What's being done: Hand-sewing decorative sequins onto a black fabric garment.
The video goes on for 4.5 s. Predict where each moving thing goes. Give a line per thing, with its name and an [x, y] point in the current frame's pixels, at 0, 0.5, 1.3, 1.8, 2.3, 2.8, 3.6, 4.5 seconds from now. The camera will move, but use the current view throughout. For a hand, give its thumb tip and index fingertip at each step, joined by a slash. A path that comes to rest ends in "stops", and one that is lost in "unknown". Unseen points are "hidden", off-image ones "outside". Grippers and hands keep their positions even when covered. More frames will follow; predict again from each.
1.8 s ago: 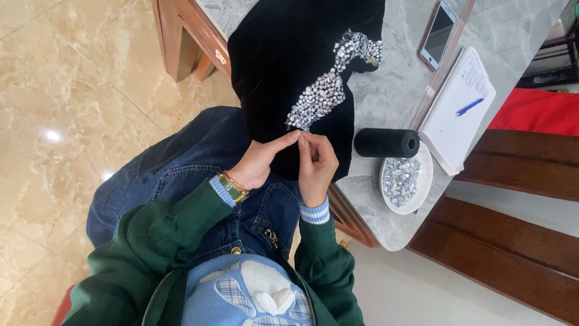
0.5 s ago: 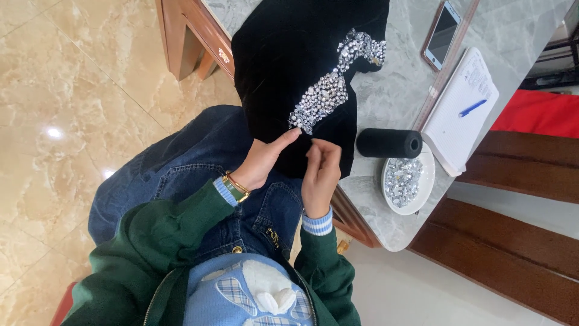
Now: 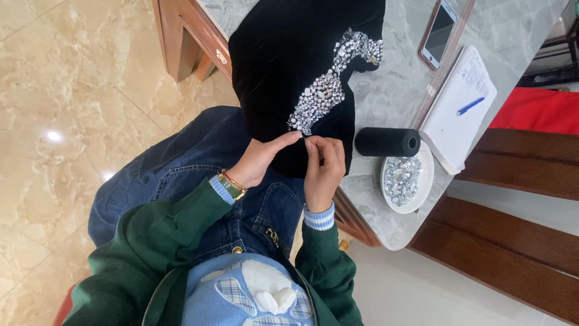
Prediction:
left hand: [303, 137]/[289, 120] [304, 137]/[288, 121] [304, 135]/[285, 122] [302, 138]/[285, 127] [301, 139]/[287, 129] [306, 136]/[289, 125] [306, 123]/[287, 118] [297, 130]/[286, 122]
right hand: [315, 139]/[312, 139] [314, 139]/[311, 141] [308, 138]/[307, 133] [313, 141]/[311, 138] [315, 139]/[312, 139] [314, 139]/[312, 140] [313, 142]/[313, 137] [303, 135]/[301, 136]

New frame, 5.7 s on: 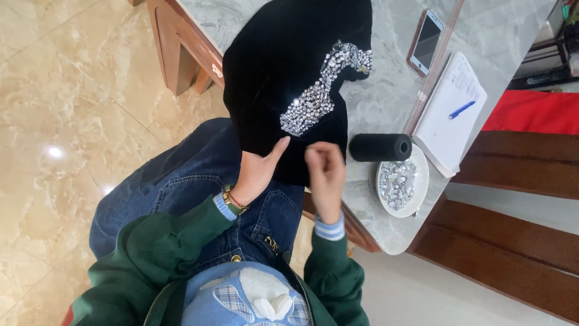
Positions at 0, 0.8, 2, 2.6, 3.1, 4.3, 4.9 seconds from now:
left hand: [290, 137]/[276, 125] [286, 132]/[272, 126] [280, 156]/[263, 131] [286, 154]/[266, 135] [284, 158]/[263, 133] [280, 154]/[258, 136] [279, 153]/[259, 134]
right hand: [313, 148]/[315, 143] [439, 173]/[433, 167] [394, 164]/[413, 156] [290, 157]/[289, 156] [290, 159]/[288, 155] [298, 154]/[294, 153] [300, 147]/[295, 148]

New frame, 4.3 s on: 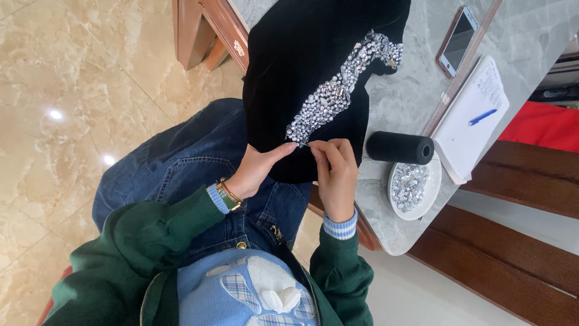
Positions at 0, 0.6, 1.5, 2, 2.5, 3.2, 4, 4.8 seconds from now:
black sequined garment: [315, 83] [315, 82] [360, 87] [359, 55] [363, 42] [365, 44] [385, 48] [374, 46]
sewing needle with thread: [306, 144] [310, 139] [419, 96] hidden hidden hidden hidden hidden
left hand: [299, 144]/[275, 122] [298, 144]/[277, 120] [391, 107]/[384, 49] [360, 91]/[336, 64] [350, 89]/[346, 66] [351, 104]/[345, 78] [381, 102]/[368, 82] [350, 62]/[348, 78]
right hand: [316, 146]/[313, 145] [320, 139]/[315, 140] [434, 94]/[423, 101] unknown

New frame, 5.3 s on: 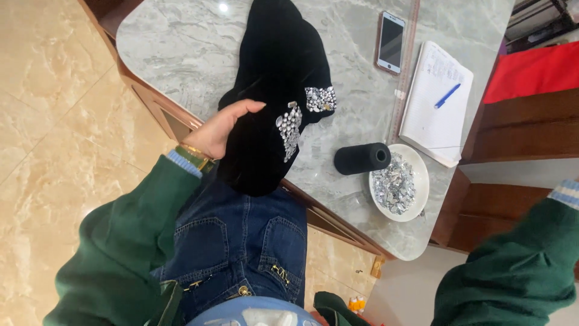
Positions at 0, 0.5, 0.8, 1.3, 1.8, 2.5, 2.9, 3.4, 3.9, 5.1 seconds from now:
sewing needle with thread: hidden hidden hidden [284, 146] [295, 137] [312, 124] [300, 123] [292, 119] [287, 115] [284, 121]
left hand: [266, 102]/[272, 120] [262, 96]/[269, 113] [275, 120]/[267, 120] [272, 130]/[256, 126] [270, 126]/[257, 127] [265, 125]/[256, 123] [277, 127]/[268, 119] [277, 125]/[267, 116] [277, 125]/[267, 116] [281, 132]/[272, 114]

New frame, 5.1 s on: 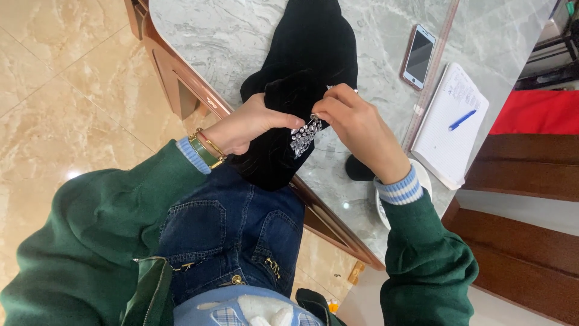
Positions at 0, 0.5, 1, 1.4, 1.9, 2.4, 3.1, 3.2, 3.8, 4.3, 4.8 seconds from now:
sewing needle with thread: [312, 114] [312, 115] hidden hidden hidden hidden hidden hidden hidden [303, 142] hidden
left hand: [307, 124]/[296, 104] [309, 126]/[298, 104] [303, 123]/[289, 114] [300, 118]/[287, 113] [303, 120]/[290, 113] [296, 125]/[287, 120] [301, 125]/[287, 126] [300, 125]/[286, 126] [300, 125]/[299, 121] [301, 129]/[284, 128] [299, 127]/[283, 125]
right hand: [316, 112]/[313, 110] [315, 114]/[312, 113] [315, 133]/[322, 127] [293, 148]/[300, 150] [338, 148]/[332, 127] [330, 88]/[327, 85] [298, 143]/[298, 147] [301, 166]/[301, 171] [365, 214]/[364, 211] [304, 142]/[307, 143] [406, 174]/[402, 175]

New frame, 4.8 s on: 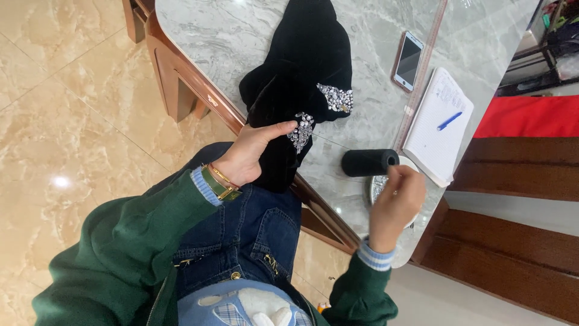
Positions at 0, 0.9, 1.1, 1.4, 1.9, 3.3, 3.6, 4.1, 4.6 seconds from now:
black thread spool: [370, 163] [370, 163] [370, 163] [370, 163] [404, 111] stops
left hand: [298, 123]/[281, 124] [291, 125]/[292, 124] [295, 132]/[294, 128] [298, 132]/[279, 130] [297, 131]/[278, 130] [301, 141]/[287, 139] stops
right hand: [398, 170]/[394, 171] [466, 191]/[459, 195] [442, 197]/[437, 194] [372, 167]/[405, 155] [407, 103]/[429, 105] [310, 155]/[310, 148] stops

